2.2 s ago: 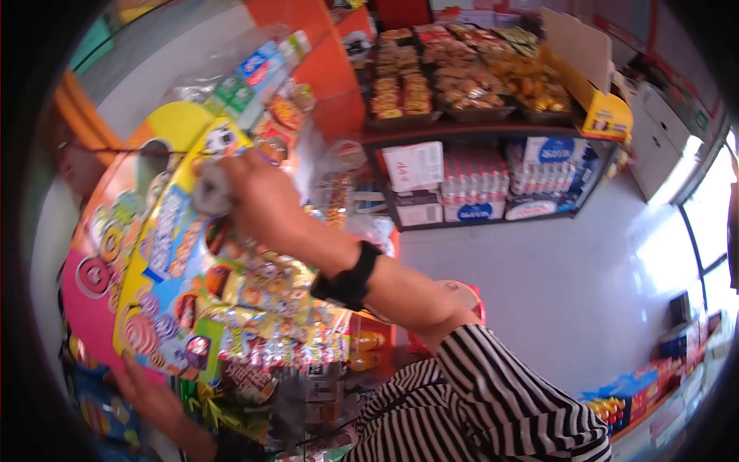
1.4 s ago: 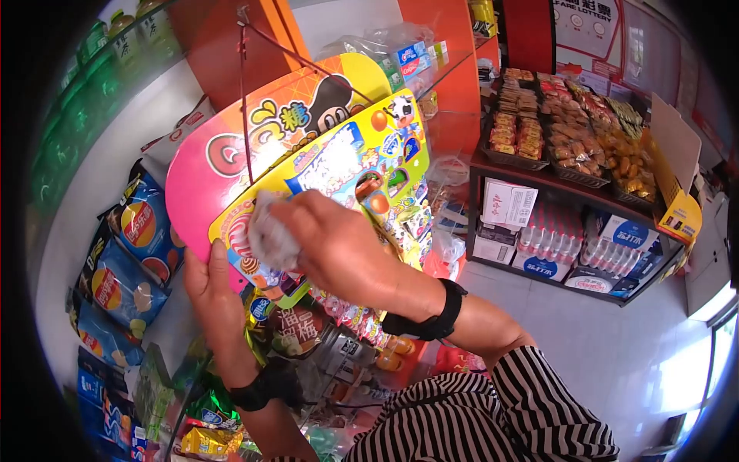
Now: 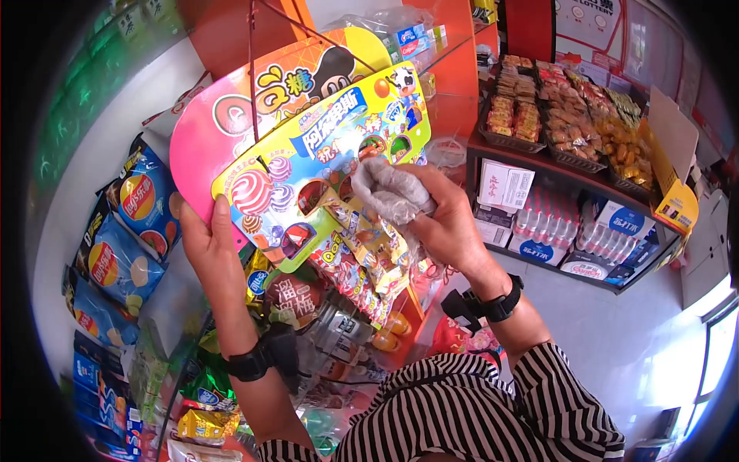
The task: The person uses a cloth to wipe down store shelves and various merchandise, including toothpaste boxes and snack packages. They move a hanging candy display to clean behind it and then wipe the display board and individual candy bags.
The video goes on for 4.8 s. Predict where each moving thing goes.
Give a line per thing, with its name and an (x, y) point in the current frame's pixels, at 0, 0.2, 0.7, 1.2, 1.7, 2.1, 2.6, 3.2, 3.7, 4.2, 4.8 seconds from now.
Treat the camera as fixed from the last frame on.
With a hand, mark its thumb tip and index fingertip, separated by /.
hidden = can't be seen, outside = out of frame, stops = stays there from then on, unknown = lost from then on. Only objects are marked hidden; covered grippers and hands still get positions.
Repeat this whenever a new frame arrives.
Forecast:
grey cleaning cloth: (389, 192) (390, 196) (355, 214) (383, 247) (467, 221) (405, 175) (389, 163) (404, 208) (438, 254) (375, 219) (378, 215)
yellow lollipop display board: (327, 164) (338, 157) (340, 154) (343, 152) (352, 148) (352, 148) (339, 147) (331, 156) stops
left hand: (220, 199)/(210, 180) (205, 231)/(173, 212) (284, 252)/(236, 227) (281, 255)/(279, 248) (283, 300)/(282, 289) (380, 214)/(388, 186) (369, 210)/(373, 185) (364, 212)/(368, 190) (361, 231)/(370, 214) (329, 275)/(329, 259) (321, 275)/(323, 258)
right hand: (396, 209)/(391, 166) (405, 214)/(395, 169) (384, 234)/(352, 203) (410, 263)/(383, 236) (472, 244)/(460, 205) (434, 193)/(410, 156) (414, 175)/(387, 141) (421, 228)/(401, 198) (449, 265)/(431, 240) (400, 236)/(380, 196) (407, 231)/(380, 195)

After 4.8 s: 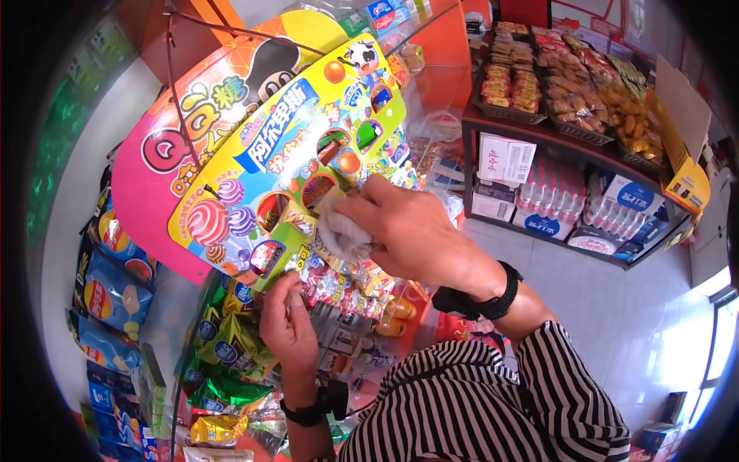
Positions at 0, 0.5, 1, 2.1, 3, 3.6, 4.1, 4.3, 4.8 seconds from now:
grey cleaning cloth: (342, 229) (378, 255) (403, 288) (389, 315) (327, 303) (280, 296) (316, 182) (273, 238) (280, 257)
yellow lollipop display board: (294, 156) (294, 156) (294, 156) (294, 156) (294, 156) (362, 146) (379, 131) (354, 139) (347, 151)
strip of red QQ candy bags: (335, 286) (334, 287) (334, 285) (325, 284) (292, 279) (256, 254) (289, 265) (299, 277) (313, 283)
left hand: (292, 294)/(292, 276) (301, 295)/(300, 275) (309, 302)/(307, 281) (297, 299)/(283, 279) (270, 298)/(230, 278) (401, 330)/(313, 267) (277, 284)/(244, 267) (283, 261)/(253, 245) (273, 257)/(274, 240)
right hand: (378, 243)/(341, 206) (398, 264)/(376, 240) (422, 301)/(402, 273) (405, 323)/(385, 306) (357, 316)/(321, 283) (290, 307)/(279, 264) (329, 210)/(316, 186) (313, 240)/(261, 217) (319, 258)/(274, 259)

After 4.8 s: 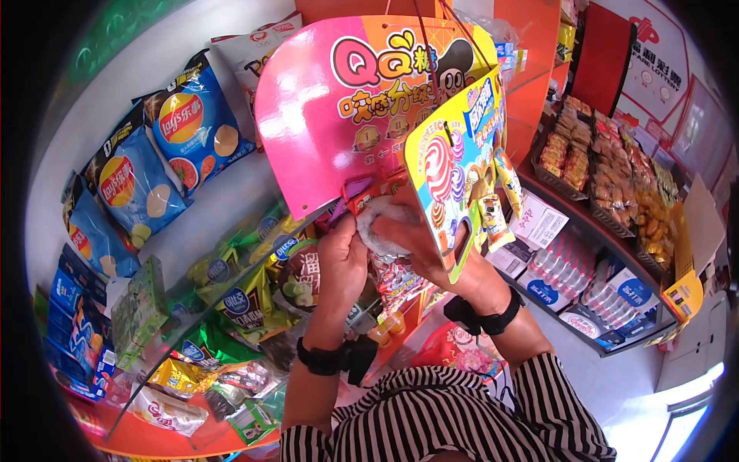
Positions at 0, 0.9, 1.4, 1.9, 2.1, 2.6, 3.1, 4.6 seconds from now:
grey cleaning cloth: (383, 226) (424, 199) (426, 190) (382, 231) (387, 252) (384, 240) (397, 288) (407, 262)
yellow lollipop display board: (460, 162) (480, 146) (475, 145) (454, 161) (449, 159) (443, 163) (419, 153) (434, 157)
strip of red QQ candy bags: (393, 263) (391, 239) (388, 239) (385, 267) (379, 247) (387, 273) (393, 256) (372, 237)
left hand: (368, 224)/(372, 208) (372, 216)/(373, 206) (367, 217)/(371, 202) (353, 207)/(380, 204) (353, 205)/(381, 206) (353, 208)/(377, 204) (352, 216)/(363, 214) (389, 282)/(376, 249)
right hand: (417, 242)/(383, 225) (449, 217)/(427, 188) (455, 218)/(435, 185) (409, 253)/(384, 219) (414, 270)/(382, 252) (407, 261)/(380, 233) (407, 300)/(386, 289) (404, 271)/(398, 257)

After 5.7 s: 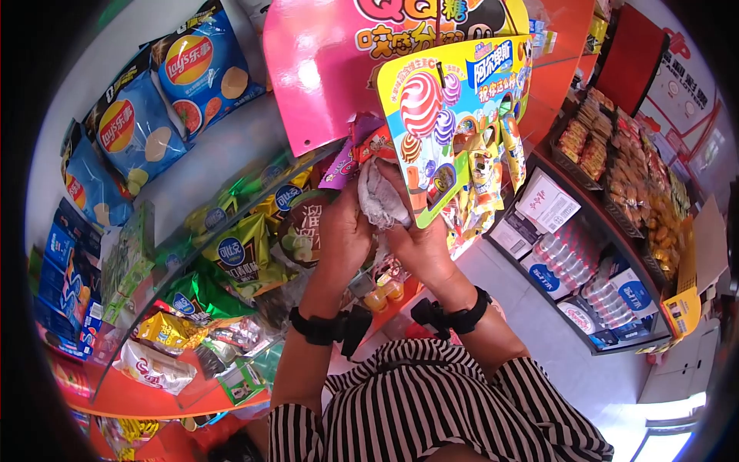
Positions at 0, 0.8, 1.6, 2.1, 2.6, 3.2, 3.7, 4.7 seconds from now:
grey cleaning cloth: (382, 194) (393, 209) (401, 251) (398, 250) (415, 263) (414, 280) (500, 317) (617, 295)
yellow lollipop display board: (456, 115) (457, 110) (431, 105) stops
strip of red QQ candy bags: (379, 237) (382, 234) (396, 217) (400, 213) (403, 221) (391, 224) (406, 229) (406, 229)
left hand: (367, 197)/(369, 166) (368, 189)/(371, 167) (380, 221)/(364, 180) (385, 223)/(380, 202) (380, 230)/(380, 214) (382, 239)/(372, 224) (393, 269)/(378, 246) (527, 297)/(511, 282)
right hand: (385, 216)/(382, 178) (404, 234)/(400, 203) (411, 263)/(405, 235) (413, 258)/(404, 232) (426, 280)/(418, 251) (421, 289)/(416, 267) (501, 321)/(487, 306) (620, 293)/(611, 280)

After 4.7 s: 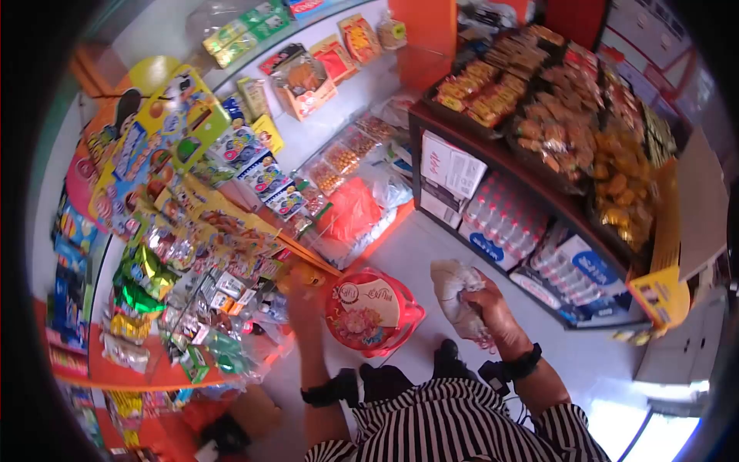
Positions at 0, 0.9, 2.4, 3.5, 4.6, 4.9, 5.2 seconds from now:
grey cleaning cloth: (458, 297) (311, 273) (239, 157) (221, 138) (260, 140) (267, 164) (238, 145)
yellow lollipop display board: (156, 144) (156, 144) (156, 144) (162, 156) (170, 133) stops
strip of blue and white QQ candy bags: (263, 173) (263, 173) (243, 151) (235, 147) (232, 162) (237, 170) (236, 157)
left hand: (310, 294)/(290, 278) (324, 280)/(294, 251) (233, 154)/(216, 159) (214, 137)/(201, 147) (275, 155)/(257, 130) (275, 169)/(255, 162) (247, 151)/(226, 143)
right hand: (459, 295)/(449, 273) (324, 271)/(308, 246) (234, 112)/(226, 113) (234, 104)/(222, 108) (230, 114)/(225, 126) (233, 126)/(223, 130) (242, 146)/(233, 157)

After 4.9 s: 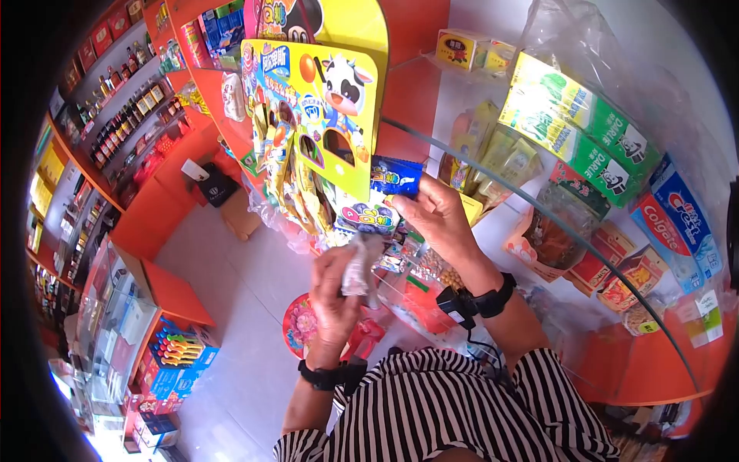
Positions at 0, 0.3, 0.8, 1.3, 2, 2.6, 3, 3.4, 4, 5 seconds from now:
grey cleaning cloth: (360, 266) (357, 223) (369, 264) (349, 243) (345, 287) (374, 278) (304, 284) (349, 271) (321, 300) (338, 302)
strip of blue and white QQ candy bags: (375, 206) (398, 193) (376, 213) (384, 205) (370, 225) (356, 228) (360, 237) (368, 221) (364, 236) (365, 239)
left hand: (360, 276)/(353, 251) (360, 238)/(348, 208) (366, 280)/(358, 256) (354, 260)/(335, 234) (346, 301)/(337, 283) (365, 291)/(374, 274) (312, 300)/(299, 281) (354, 287)/(340, 265) (326, 301)/(313, 293) (335, 302)/(325, 292)
right hand: (394, 198)/(387, 182) (378, 220)/(372, 203) (369, 229)/(372, 206) (380, 232)/(369, 225) (383, 233)/(369, 231) (376, 232)/(357, 234) (366, 247)/(366, 234) (365, 247)/(366, 233) (355, 282)/(353, 257) (358, 272)/(350, 263)

